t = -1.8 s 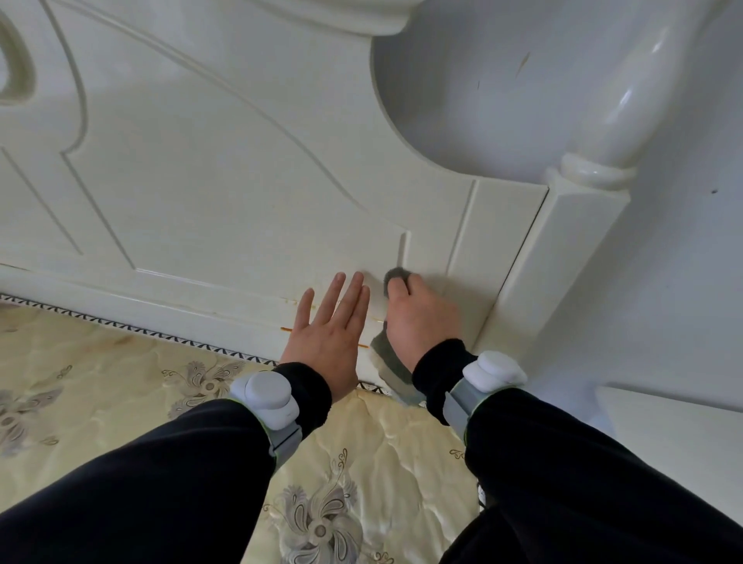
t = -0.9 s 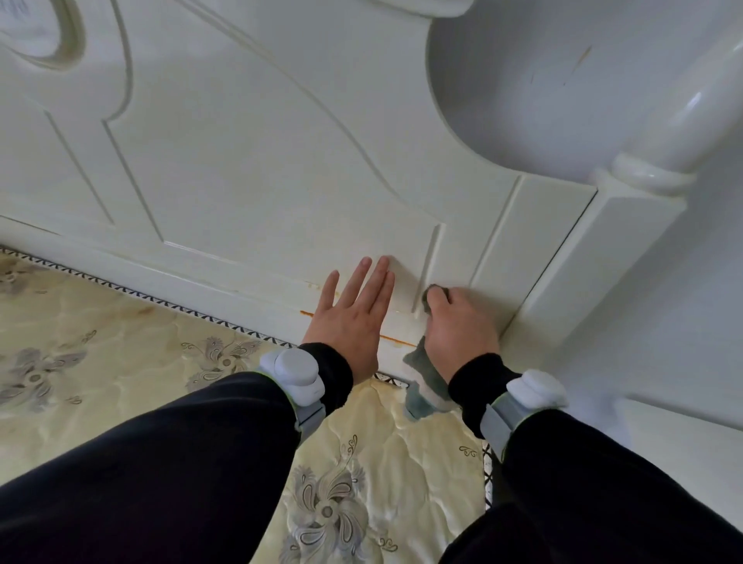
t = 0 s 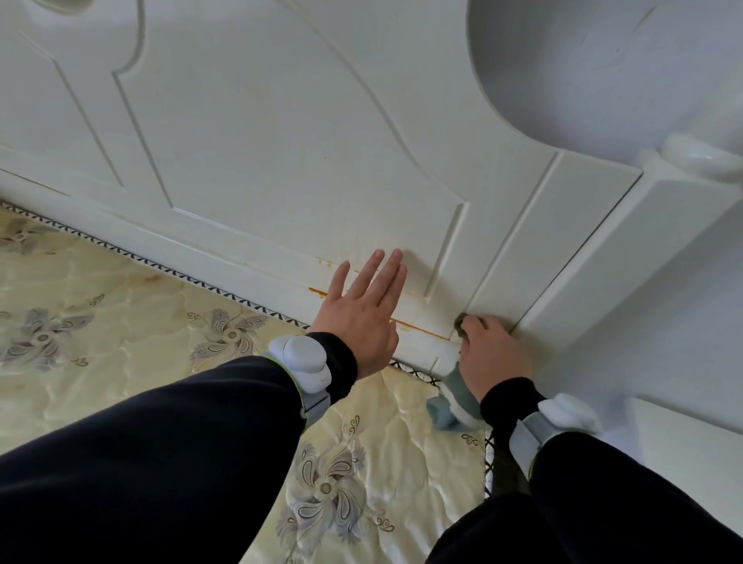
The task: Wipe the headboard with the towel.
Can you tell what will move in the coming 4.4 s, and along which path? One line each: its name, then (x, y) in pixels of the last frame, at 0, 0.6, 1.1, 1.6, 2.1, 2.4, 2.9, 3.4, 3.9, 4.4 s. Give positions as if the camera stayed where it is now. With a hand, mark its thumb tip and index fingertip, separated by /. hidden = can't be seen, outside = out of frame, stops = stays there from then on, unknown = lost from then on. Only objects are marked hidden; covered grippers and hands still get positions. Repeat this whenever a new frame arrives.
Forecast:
gray-green striped towel: (457, 392) (418, 369) (421, 378) (422, 374) (396, 396) (409, 403) (399, 345) (384, 345) (327, 272) (335, 265)
left hand: (394, 319)/(398, 262) (370, 326)/(382, 270) (365, 334)/(377, 278) (400, 360)/(401, 350) (388, 340)/(401, 323) (386, 327)/(384, 343) (395, 305)/(409, 303) (305, 295)/(318, 271) (277, 258)/(278, 187) (286, 269)/(295, 200)
right hand: (470, 337)/(464, 323) (418, 306)/(412, 298) (422, 313)/(414, 300) (425, 307)/(422, 301) (406, 347)/(404, 335) (407, 339)/(412, 339) (390, 330)/(404, 294) (384, 303)/(396, 288) (339, 236)/(340, 217) (345, 219)/(347, 205)

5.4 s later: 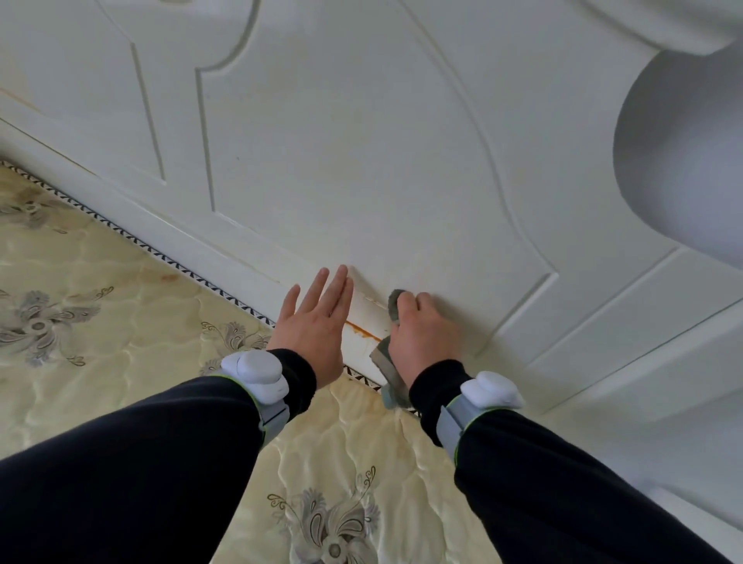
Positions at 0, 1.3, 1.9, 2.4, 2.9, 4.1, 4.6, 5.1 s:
gray-green striped towel: (389, 358) (399, 334) (363, 357) (454, 362) (386, 329) (364, 335) (374, 346) (378, 347)
left hand: (329, 337)/(346, 275) (323, 342)/(340, 282) (336, 346)/(346, 285) (344, 359)/(359, 296) (326, 344)/(343, 283) (315, 370)/(331, 309) (311, 365)/(327, 309) (335, 382)/(357, 325)
right hand: (401, 325)/(405, 304) (416, 378)/(419, 343) (372, 325)/(369, 309) (487, 408)/(478, 376) (404, 362)/(401, 338) (384, 367)/(383, 347) (387, 372)/(393, 357) (397, 364)/(396, 355)

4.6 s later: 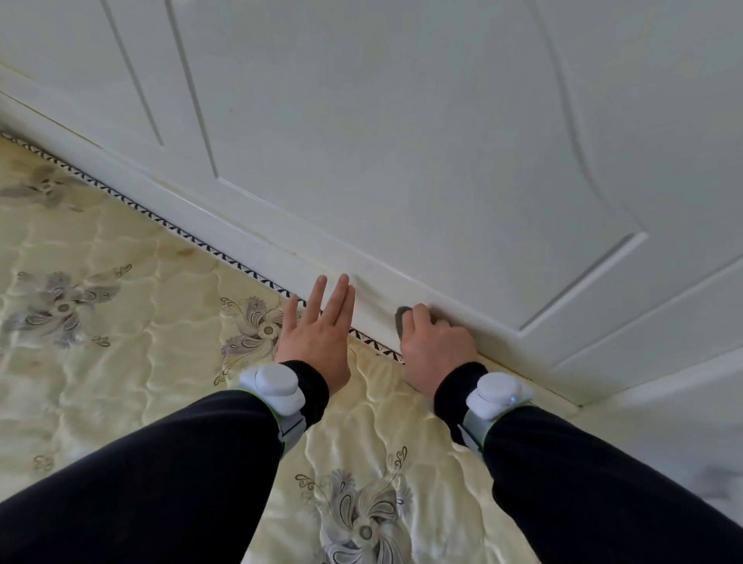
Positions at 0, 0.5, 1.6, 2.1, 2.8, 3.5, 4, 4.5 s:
gray-green striped towel: (402, 321) (407, 323) (524, 515) (562, 506) (569, 503) (601, 463) (619, 436) (599, 467)
left hand: (332, 345)/(347, 283) (360, 362)/(382, 300) (502, 474)/(500, 434) (554, 462)/(544, 457) (579, 432)/(626, 460) (599, 404)/(637, 370) (672, 376)/outside (653, 389)/outside
right hand: (418, 350)/(424, 333) (428, 342)/(427, 331) (556, 436)/(550, 481) (702, 443)/(709, 438) (592, 457)/(578, 413) (593, 443)/(574, 447) (593, 416)/(580, 420) (627, 420)/(596, 415)

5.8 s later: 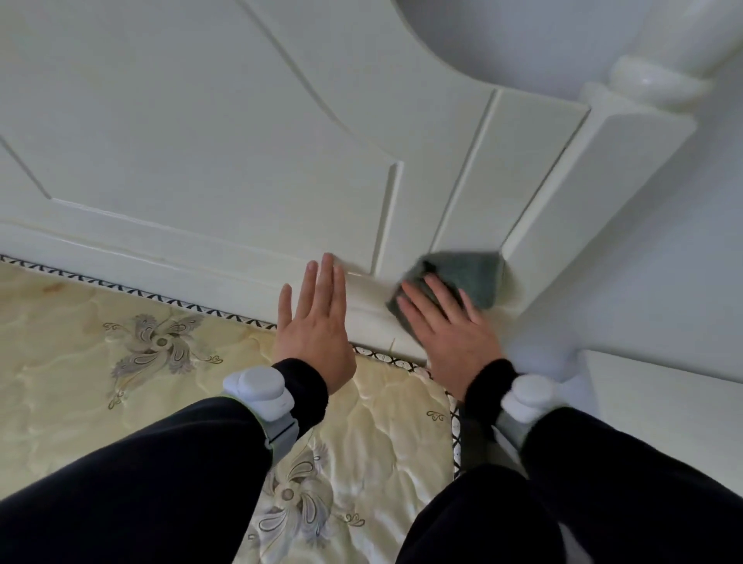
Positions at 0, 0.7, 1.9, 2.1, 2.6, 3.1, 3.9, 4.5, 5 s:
gray-green striped towel: (455, 283) (345, 294) (412, 307) (459, 306) (339, 204) (369, 301) (299, 216) (496, 216) (442, 209)
left hand: (334, 333)/(330, 262) (271, 333)/(267, 261) (277, 340)/(301, 271) (303, 347)/(339, 277) (271, 305)/(274, 229) (281, 336)/(294, 268) (230, 291)/(222, 221) (322, 312)/(330, 233) (298, 305)/(316, 227)
right hand: (430, 333)/(410, 292) (354, 326)/(316, 294) (431, 340)/(399, 318) (476, 347)/(439, 311) (348, 249)/(303, 218) (373, 332)/(358, 315) (314, 254)/(265, 223) (515, 277)/(460, 235) (444, 267)/(398, 229)

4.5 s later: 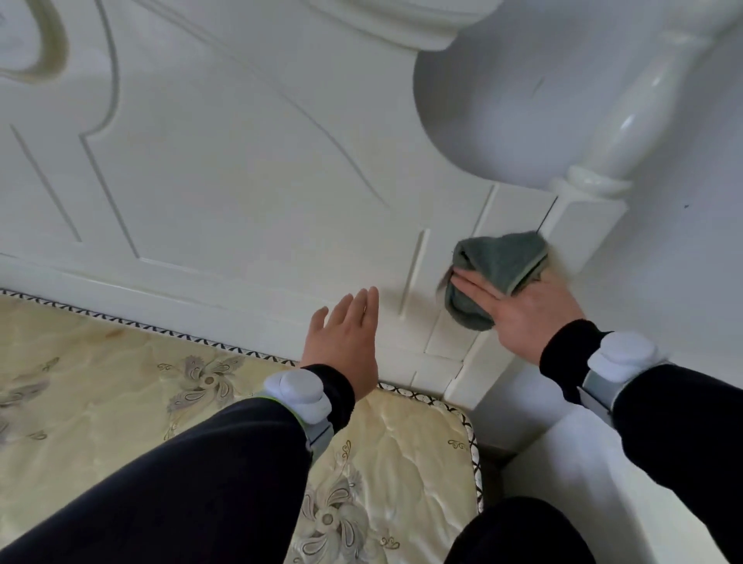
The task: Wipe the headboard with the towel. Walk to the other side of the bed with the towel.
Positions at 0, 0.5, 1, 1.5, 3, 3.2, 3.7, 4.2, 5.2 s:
gray-green striped towel: (493, 267) (453, 264) (451, 372) outside hidden hidden hidden hidden hidden
left hand: (361, 346)/(368, 283) (342, 340)/(358, 278) (415, 362)/(437, 312) (705, 482)/(731, 477) unknown
right hand: (512, 313)/(467, 283) (457, 307)/(419, 279) (469, 383)/(454, 346) outside unknown

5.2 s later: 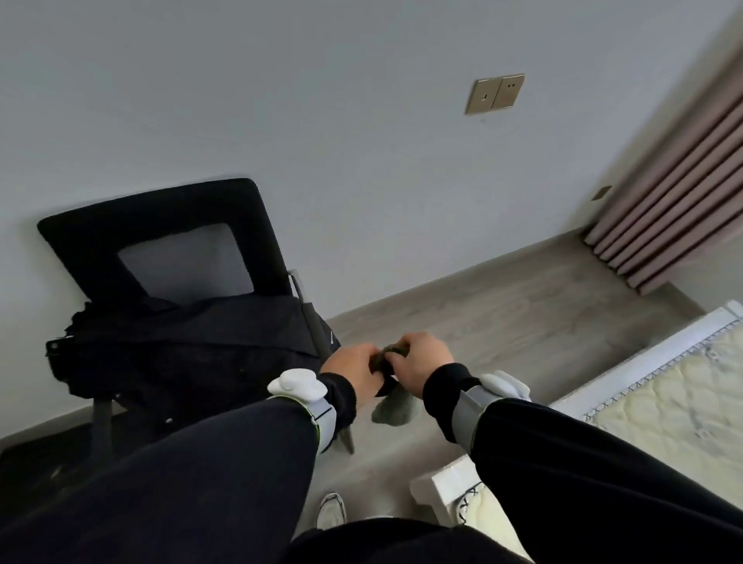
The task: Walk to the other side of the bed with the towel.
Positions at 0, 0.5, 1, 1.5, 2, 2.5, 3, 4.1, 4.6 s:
gray-green striped towel: (392, 386) (425, 298) (520, 230) (583, 230) (621, 189) (654, 190) (720, 204) outside outside
left hand: (379, 368)/(381, 370) (396, 275)/(395, 279) (494, 176)/(495, 183) (579, 199)/(575, 203) (629, 182)/(627, 185) (659, 183)/(665, 185) (716, 183)/(722, 188) outside outside
right hand: (389, 355)/(393, 361) (454, 274)/(457, 288) (544, 254)/(548, 258) (606, 211)/(597, 222) (634, 183)/(632, 182) (673, 189)/(666, 193) (729, 222)/(726, 226) outside outside

